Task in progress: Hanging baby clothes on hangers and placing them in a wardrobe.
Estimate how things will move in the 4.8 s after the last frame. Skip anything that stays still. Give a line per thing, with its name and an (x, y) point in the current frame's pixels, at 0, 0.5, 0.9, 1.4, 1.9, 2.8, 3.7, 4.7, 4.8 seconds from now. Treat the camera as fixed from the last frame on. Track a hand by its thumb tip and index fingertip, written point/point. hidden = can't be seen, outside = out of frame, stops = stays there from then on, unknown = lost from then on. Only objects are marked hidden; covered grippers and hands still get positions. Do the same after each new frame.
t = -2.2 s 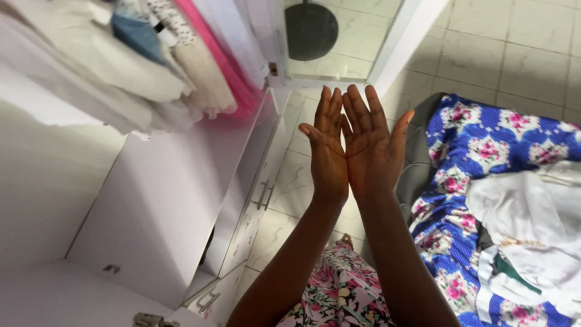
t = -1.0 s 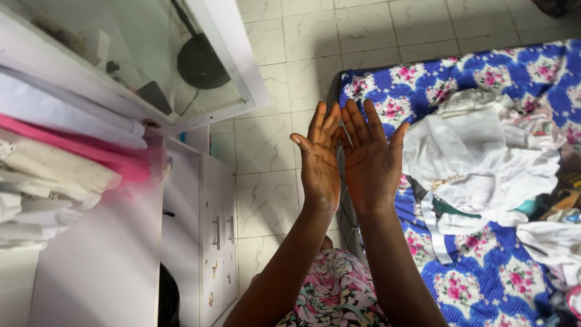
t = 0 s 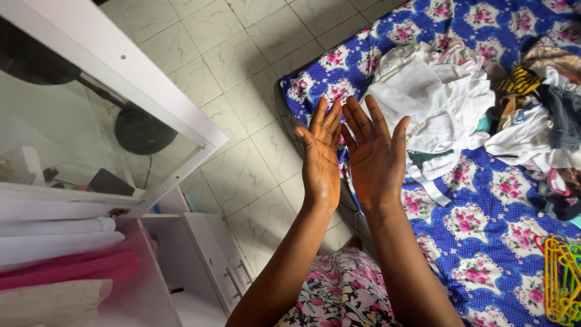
left hand: (294, 132)/(322, 96) (373, 127)/(395, 98) (437, 131)/(458, 103) (491, 137)/(510, 115) (505, 111)/(530, 103) (550, 136)/(574, 141) (544, 206)/(540, 178) (448, 138)/(455, 125) (441, 136)/(452, 123)
right hand: (410, 119)/(365, 95) (495, 125)/(438, 97) (568, 135)/(507, 103) outside/(562, 121) outside/(580, 115) outside outside/(574, 180) (450, 148)/(454, 149) (438, 154)/(446, 156)

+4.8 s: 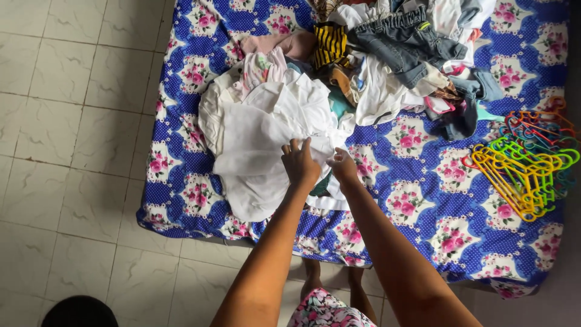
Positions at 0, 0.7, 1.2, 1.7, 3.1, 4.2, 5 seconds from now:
white baby dress: (265, 156) (260, 159) (316, 188) (409, 220) (571, 285) (526, 284) (519, 267)
left hand: (312, 159)/(309, 140) (306, 171)/(297, 159) (334, 177)/(332, 162) (395, 180)/(390, 163) (519, 194)/(525, 180) (487, 227)/(482, 221) (475, 224)/(474, 211)
right hand: (328, 160)/(336, 150) (311, 167)/(308, 165) (357, 190)/(351, 164) (449, 208)/(459, 201) outside (521, 235)/(521, 222) (545, 275)/(551, 255)

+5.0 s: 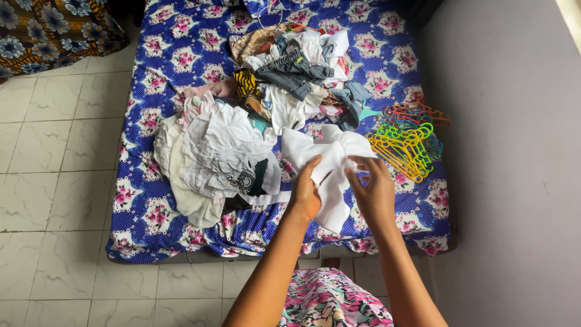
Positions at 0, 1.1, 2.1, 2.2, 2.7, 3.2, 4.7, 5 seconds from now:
white baby dress: (329, 168) (327, 169) (328, 185) (331, 184) (327, 157) (334, 156) (353, 165) (351, 165)
left hand: (317, 158)/(326, 155) (324, 172)/(330, 174) (322, 163)/(333, 163) (323, 163)/(333, 161) (323, 158)/(328, 153) (333, 160)/(334, 156) (364, 170)/(362, 169) (359, 171)/(356, 168)
right hand: (346, 170)/(349, 159) (328, 202)/(325, 191) (339, 174)/(340, 166) (340, 177)/(341, 166) (344, 175)/(345, 164) (366, 165)/(362, 160) (411, 153)/(416, 150) (399, 157)/(404, 154)

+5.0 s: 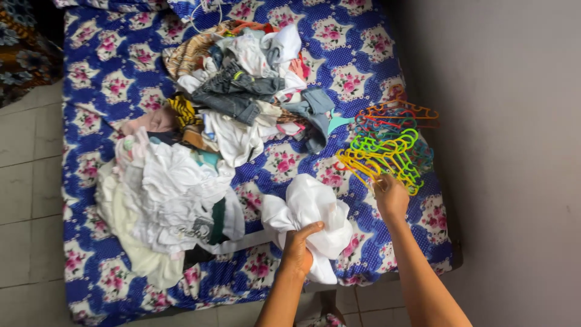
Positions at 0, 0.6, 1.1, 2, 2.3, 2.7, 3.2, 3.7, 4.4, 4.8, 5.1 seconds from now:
white baby dress: (309, 216) (260, 232) (249, 251) (241, 276) (254, 271) (253, 269) (251, 264) (265, 250) (277, 240) (271, 264) (254, 259)
yellow plastic baby hanger: (370, 173) (321, 197) (280, 220) (254, 233) (250, 230) (265, 230) (264, 221) (241, 239) (210, 262) (217, 265) (204, 267)
left hand: (318, 227)/(317, 217) (260, 241)/(268, 228) (260, 257)/(260, 231) (230, 269)/(230, 243) (221, 277)/(220, 248) (249, 276)/(240, 243) (256, 274)/(249, 245) (260, 296)/(249, 262) (213, 281)/(225, 265) (220, 274)/(226, 262) (203, 270)/(208, 258)
right hand: (374, 184)/(380, 179) (321, 217)/(319, 211) (293, 263)/(284, 237) (275, 316)/(294, 280) (325, 271)/(327, 247) (280, 261)/(289, 228) (248, 250)/(265, 215) (274, 204)/(276, 166) (337, 179)/(343, 168) (304, 186)/(311, 162) (287, 213)/(274, 202)

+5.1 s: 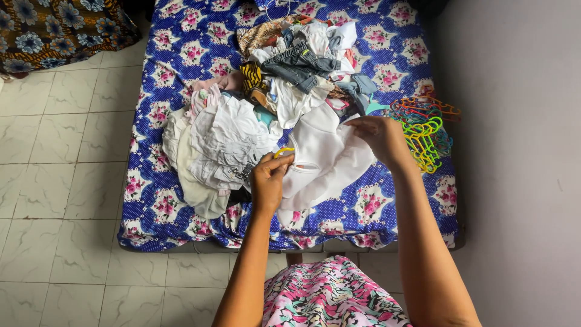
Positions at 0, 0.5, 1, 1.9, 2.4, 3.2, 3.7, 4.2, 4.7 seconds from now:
white baby dress: (325, 162) (330, 159) (326, 168) (329, 193) (336, 158) (331, 164) (333, 161) (351, 158) (342, 167)
yellow plastic baby hanger: (292, 158) (280, 158) (303, 149) (334, 136) (366, 132) (353, 134) (372, 126) (362, 131) (359, 134)
left hand: (288, 164)/(293, 155) (273, 162)/(273, 152) (298, 149)/(303, 141) (327, 156)/(334, 138) (325, 171)/(308, 157) (325, 164)/(308, 122) (321, 175)/(294, 131) (328, 167)/(327, 159) (326, 151)/(325, 143)
right hand: (355, 132)/(347, 123) (380, 123)/(384, 118) (351, 138)/(361, 118) (335, 146)/(336, 140) (360, 127)/(358, 123) (348, 139)/(346, 130) (376, 114)/(372, 112) (360, 120)/(359, 113) (357, 131)/(359, 115)

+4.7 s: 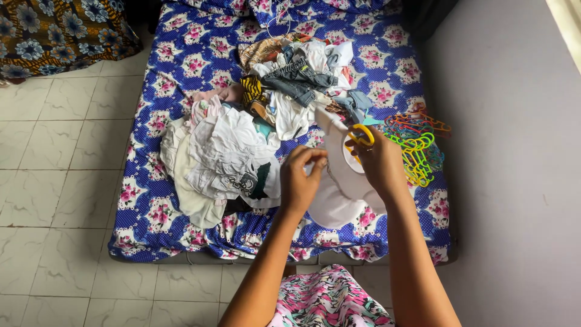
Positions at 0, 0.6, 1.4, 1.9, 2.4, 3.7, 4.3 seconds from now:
white baby dress: (340, 177) (333, 180) (333, 179) (335, 171) (326, 166) (337, 172) (337, 166)
yellow plastic baby hanger: (357, 145) (349, 147) (338, 137) (333, 130) (341, 127) (379, 134) (382, 128)
left hand: (325, 161)/(325, 153) (316, 152)/(323, 145) (314, 148)/(313, 138) (309, 140)/(313, 128) (295, 144)/(298, 120) (311, 166)/(307, 147) (305, 160)/(300, 144)
right hand: (355, 142)/(357, 127) (351, 150)/(355, 136) (376, 148)/(371, 134) (373, 141)/(371, 129) (372, 148)/(377, 135) (407, 157)/(408, 145) (409, 152)/(408, 142)

